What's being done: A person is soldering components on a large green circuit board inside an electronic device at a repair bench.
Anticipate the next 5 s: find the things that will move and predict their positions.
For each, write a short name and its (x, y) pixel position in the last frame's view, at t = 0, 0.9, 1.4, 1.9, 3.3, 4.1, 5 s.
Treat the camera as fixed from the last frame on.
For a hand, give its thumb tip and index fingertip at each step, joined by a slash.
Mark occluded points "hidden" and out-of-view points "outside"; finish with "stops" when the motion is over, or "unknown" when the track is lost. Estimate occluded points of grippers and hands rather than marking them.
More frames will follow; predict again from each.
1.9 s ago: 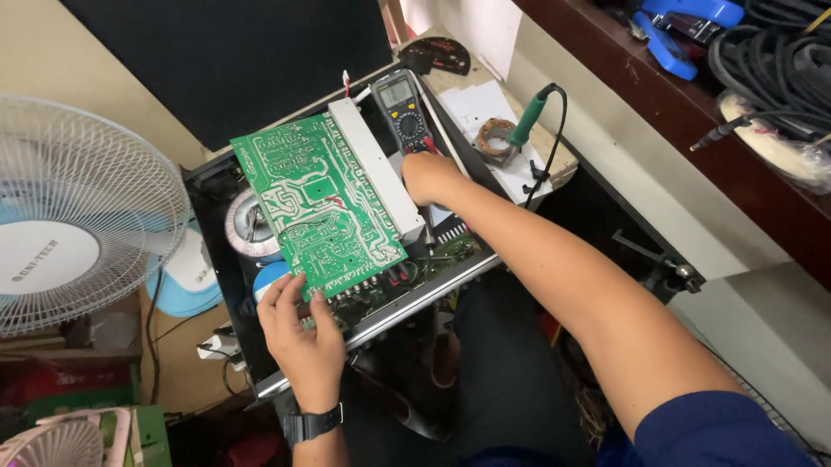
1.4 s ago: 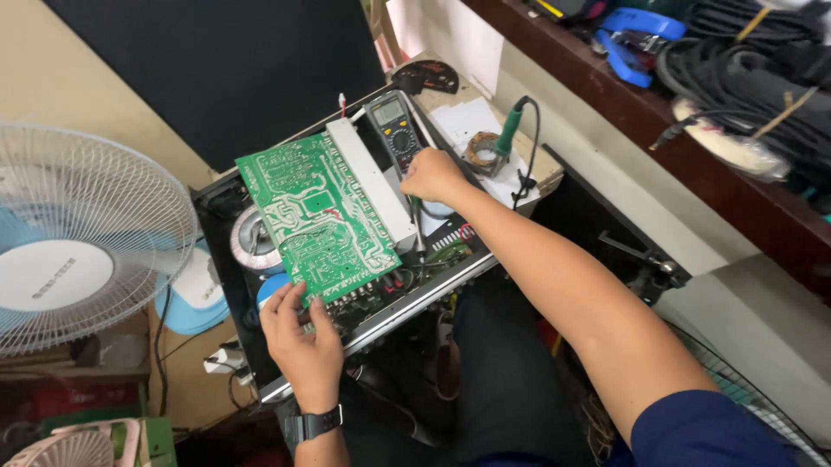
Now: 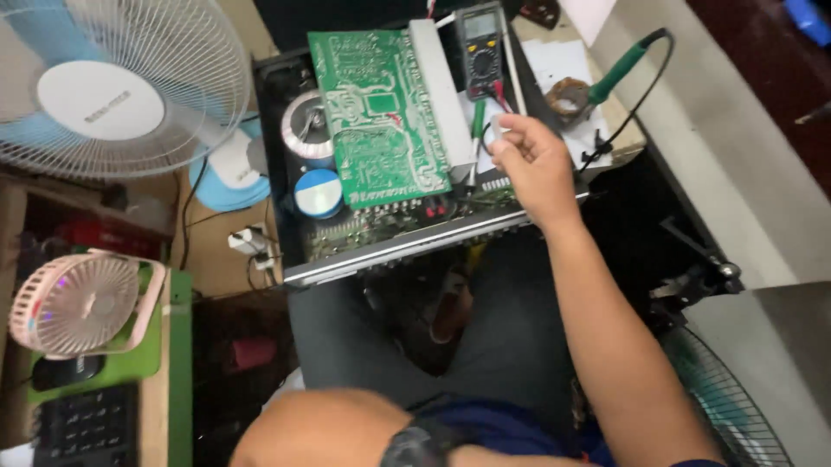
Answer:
green-handled soldering iron: (601, 90) (601, 90) (601, 90) (601, 90) (601, 90) (629, 130) (610, 136)
metal tweezers: (497, 128) (488, 155) (481, 174) (502, 181) (443, 182) (436, 189) (426, 185)
left hand: outside/(569, 464) (492, 175)/(493, 160) (512, 208)/(507, 201) (518, 226)/(515, 215) (432, 205)/(441, 197) (426, 211)/(436, 201) (419, 199)/(425, 196)
right hand: (497, 145)/(501, 123) (495, 179)/(497, 176) (490, 190)/(483, 171) (513, 168)/(492, 151) (597, 119)/(657, 78) (635, 128)/(640, 132) (610, 139)/(609, 132)

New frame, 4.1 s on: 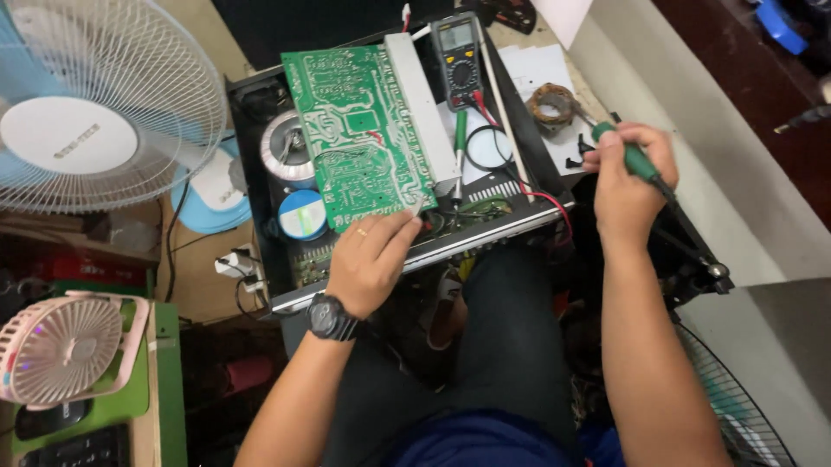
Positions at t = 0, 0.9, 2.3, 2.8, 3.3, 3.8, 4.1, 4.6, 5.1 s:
green-handled soldering iron: (608, 136) (591, 142) (478, 160) (469, 165) (464, 193) (471, 175) (473, 204) (460, 223) (457, 223)
metal tweezers: (417, 209) (407, 205) (300, 180) (303, 172) (323, 178) (335, 182) (342, 184) (347, 186) (349, 186)
left hand: (408, 232)/(417, 221) (401, 219)/(406, 216) (279, 178)/(285, 172) (324, 176)/(316, 167) (336, 180)/(328, 172) (351, 185)/(342, 178) (358, 189)/(349, 179) stops
right hand: (613, 135)/(618, 139) (589, 146)/(588, 140) (498, 150)/(501, 152) (488, 156)/(493, 159) (481, 205)/(490, 191) (491, 177)/(498, 169) (494, 214)/(500, 204) (474, 233)/(486, 222) (471, 233)/(483, 222)

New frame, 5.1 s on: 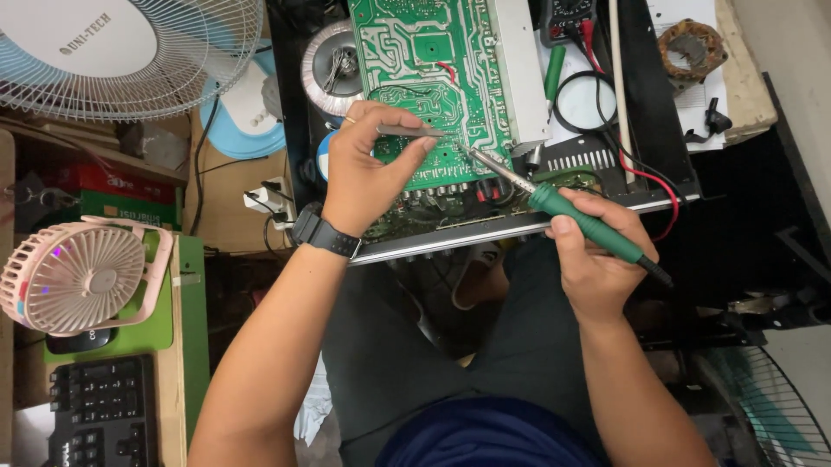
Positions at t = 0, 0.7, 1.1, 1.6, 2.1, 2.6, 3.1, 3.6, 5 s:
metal tweezers: (414, 131) (414, 132) (412, 132) (404, 142) (420, 135) (429, 136) stops
left hand: (431, 139)/(420, 125) (432, 140)/(420, 124) (429, 142)/(417, 126) (396, 153)/(414, 126) (417, 143)/(421, 132) (423, 139)/(426, 130) (420, 141)/(421, 135) (423, 142)/(420, 137) (429, 141)/(424, 136)

